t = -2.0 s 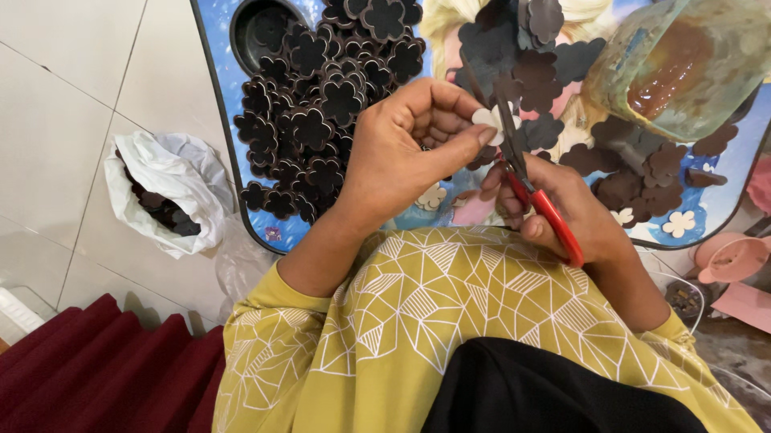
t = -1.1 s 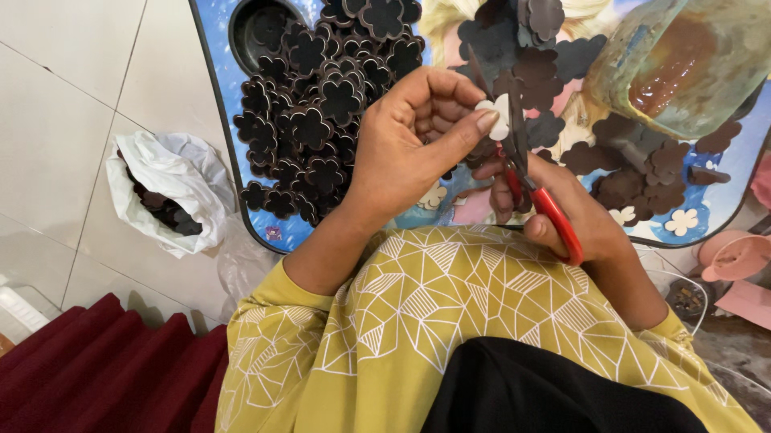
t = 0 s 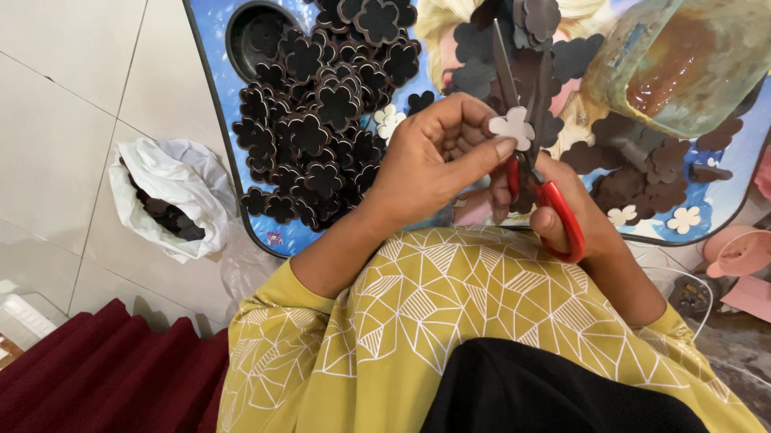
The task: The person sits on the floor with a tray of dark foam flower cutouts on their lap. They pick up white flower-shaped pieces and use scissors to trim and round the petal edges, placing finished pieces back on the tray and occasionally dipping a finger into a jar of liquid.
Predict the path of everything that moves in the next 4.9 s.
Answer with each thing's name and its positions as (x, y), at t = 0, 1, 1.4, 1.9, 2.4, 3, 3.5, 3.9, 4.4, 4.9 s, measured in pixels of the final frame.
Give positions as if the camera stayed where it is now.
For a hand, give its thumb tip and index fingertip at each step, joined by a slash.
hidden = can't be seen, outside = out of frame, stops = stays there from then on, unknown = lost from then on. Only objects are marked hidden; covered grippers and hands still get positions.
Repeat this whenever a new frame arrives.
red-handled scissors: (530, 168) (529, 169) (555, 148) (615, 123) (552, 135) (511, 166) (514, 169) (515, 169) (516, 172) (523, 162)
white flower cutout: (512, 127) (516, 132) (506, 130) (506, 161) (489, 112) (482, 105) (487, 112) (489, 115) (490, 114) (496, 119)
left hand: (506, 146)/(498, 137) (513, 152)/(494, 156) (502, 149)/(487, 146) (498, 159)/(490, 148) (482, 124)/(489, 100) (474, 120)/(464, 91) (480, 123)/(474, 94) (481, 123)/(475, 94) (481, 122)/(474, 96) (493, 130)/(486, 109)
right hand: (549, 225)/(494, 162) (538, 220)/(497, 174) (561, 198)/(514, 159) (523, 167)/(551, 132) (546, 187)/(509, 138) (513, 214)/(475, 169) (518, 217)/(476, 165) (519, 217)/(483, 176) (519, 216)/(491, 186) (534, 214)/(483, 170)

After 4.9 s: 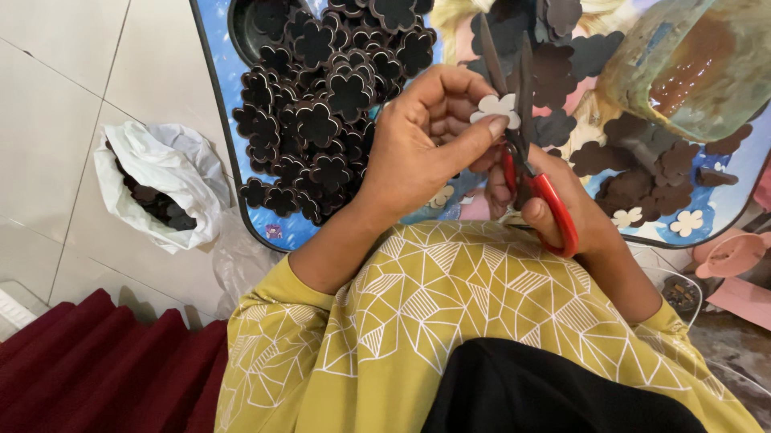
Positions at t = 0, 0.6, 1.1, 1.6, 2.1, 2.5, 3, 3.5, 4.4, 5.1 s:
red-handled scissors: (523, 159) (530, 159) (528, 161) (533, 155) (523, 170) (521, 175) (522, 176) (520, 177) (532, 171) (521, 183)
white flower cutout: (496, 113) (517, 122) (509, 124) (502, 123) (486, 123) (486, 144) (486, 144) (484, 145) (479, 140) (473, 147)
left hand: (493, 125)/(486, 103) (509, 133)/(502, 131) (506, 131)/(492, 122) (493, 129)/(482, 125) (487, 125)/(480, 119) (487, 142)/(483, 139) (487, 141)/(482, 138) (485, 144)/(478, 140) (481, 137)/(479, 130) (477, 145)/(469, 141)
right hand: (534, 212)/(482, 166) (544, 212)/(495, 167) (538, 215)/(496, 171) (539, 204)/(495, 169) (530, 218)/(488, 177) (531, 220)/(487, 181) (530, 222)/(487, 181) (529, 225)/(490, 186) (538, 219)/(499, 182) (525, 226)/(502, 203)

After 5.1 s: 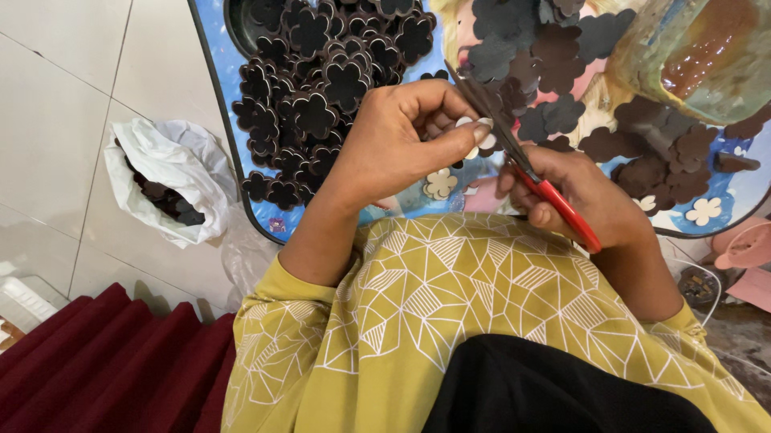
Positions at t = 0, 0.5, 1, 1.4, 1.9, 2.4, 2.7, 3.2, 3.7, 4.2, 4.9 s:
red-handled scissors: (526, 172) (533, 167) (621, 184) (766, 252) (682, 242) (690, 245) (700, 247) (657, 224) (609, 200) (559, 194) (510, 262)
white flower cutout: (476, 136) (477, 131) (497, 129) (475, 141) (487, 147) stops
white flower cutout: (644, 203) (644, 203) (644, 203) (644, 203) (644, 203) (628, 215) (602, 215) (559, 215) (515, 216) (478, 215) (488, 222)
left hand: (480, 133)/(472, 129) (479, 125)/(473, 121) (484, 133)/(494, 112) (473, 156)/(489, 124) (596, 207)/(615, 193) (593, 217)/(624, 198) (618, 204)/(643, 194) (607, 208)/(640, 187) (491, 217)/(506, 190) (464, 215)/(470, 184) (473, 221)/(481, 190)
right hand: (530, 217)/(507, 193) (519, 198)/(517, 189) (596, 223)/(585, 193) (697, 235)/(727, 237) (633, 237)/(664, 234) (638, 240)/(665, 244) (663, 222)/(691, 220) (615, 208)/(635, 207) (539, 210)/(559, 202) (511, 211)/(520, 195) (517, 313)/(486, 241)

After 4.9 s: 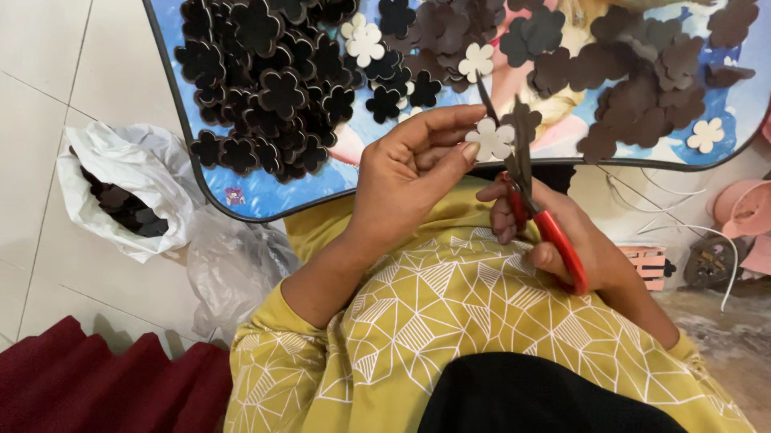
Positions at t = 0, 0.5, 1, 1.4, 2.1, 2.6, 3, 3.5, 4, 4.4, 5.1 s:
red-handled scissors: (524, 198) (536, 221) (540, 236) (540, 237) (536, 233) (541, 237) (545, 234) (543, 235) (533, 235) (532, 236) (542, 228)
white flower cutout: (492, 140) (505, 169) (512, 187) (514, 192) (509, 192) (513, 190) (516, 189) (516, 193) (514, 201) (510, 194) (526, 199)
left hand: (472, 151)/(478, 111) (483, 179)/(489, 151) (488, 192)/(491, 162) (490, 196)/(490, 168) (486, 195)/(488, 165) (494, 195)/(494, 166) (500, 200)/(502, 167) (495, 200)/(504, 172) (491, 197)/(503, 178) (487, 195)/(493, 176) (517, 217)/(514, 186)
right hand: (545, 250)/(489, 190) (550, 281)/(500, 224) (558, 300)/(506, 236) (557, 301)/(508, 238) (549, 298)/(514, 246) (561, 301)/(507, 234) (567, 295)/(506, 237) (565, 302)/(505, 232) (554, 301)/(504, 240) (555, 302)/(502, 237) (568, 290)/(498, 216)

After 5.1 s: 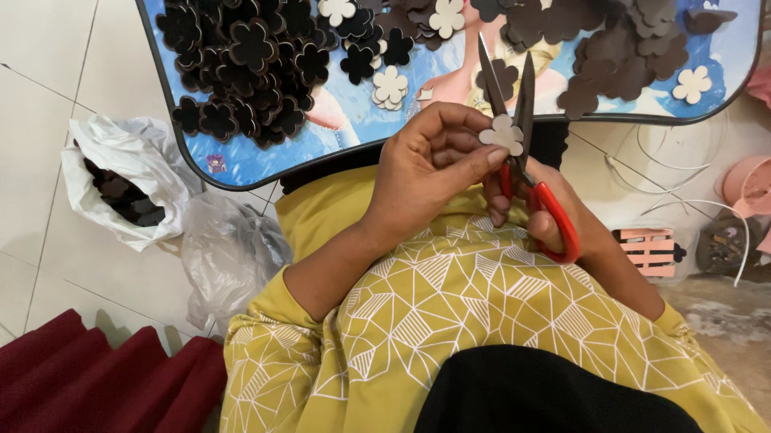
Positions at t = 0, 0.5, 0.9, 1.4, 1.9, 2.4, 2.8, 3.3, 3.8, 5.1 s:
white flower cutout: (501, 137) (497, 140) (496, 139) (492, 138) (485, 133) (476, 128) (479, 124) (478, 123) (478, 123) (467, 134)
left hand: (492, 156)/(488, 127) (494, 159)/(483, 136) (492, 160)/(486, 132) (489, 157)/(482, 131) (481, 150)/(476, 121) (469, 144)/(475, 112) (474, 139)/(474, 114) (474, 138)/(475, 112) (475, 142)/(475, 113) (462, 150)/(461, 123)
right hand: (547, 224)/(481, 172) (539, 225)/(477, 170) (535, 225)/(478, 173) (536, 223)/(490, 190) (532, 219)/(493, 189) (535, 221)/(482, 181) (527, 218)/(482, 177) (524, 215)/(483, 181) (527, 216)/(485, 182) (527, 225)/(484, 190)

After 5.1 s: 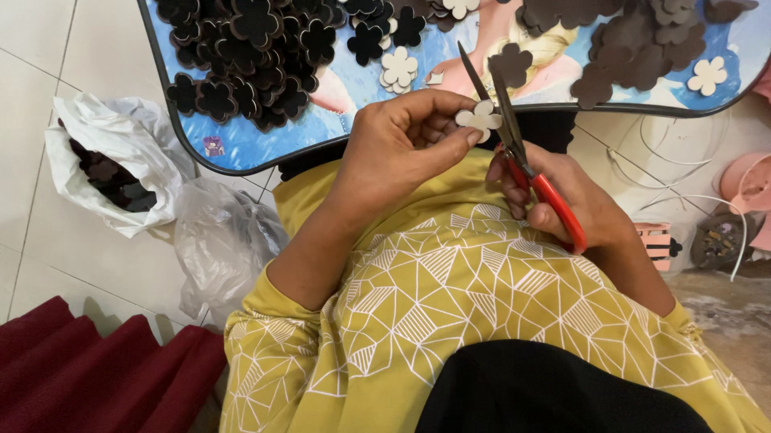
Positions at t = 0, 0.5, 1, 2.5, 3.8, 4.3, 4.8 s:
white flower cutout: (478, 120) (475, 119) (472, 116) (484, 123) (469, 119) (461, 119) (456, 117)
left hand: (473, 137)/(472, 108) (465, 134)/(468, 110) (461, 125)/(460, 101) (472, 127)/(474, 111) (456, 116)/(456, 97) (449, 112)/(445, 95) (446, 106)/(439, 88)
right hand: (541, 214)/(492, 179) (538, 215)/(500, 185) (532, 215)/(504, 188) (532, 213)/(499, 176) (532, 222)/(512, 193) (530, 226)/(512, 196) (523, 227)/(507, 196)

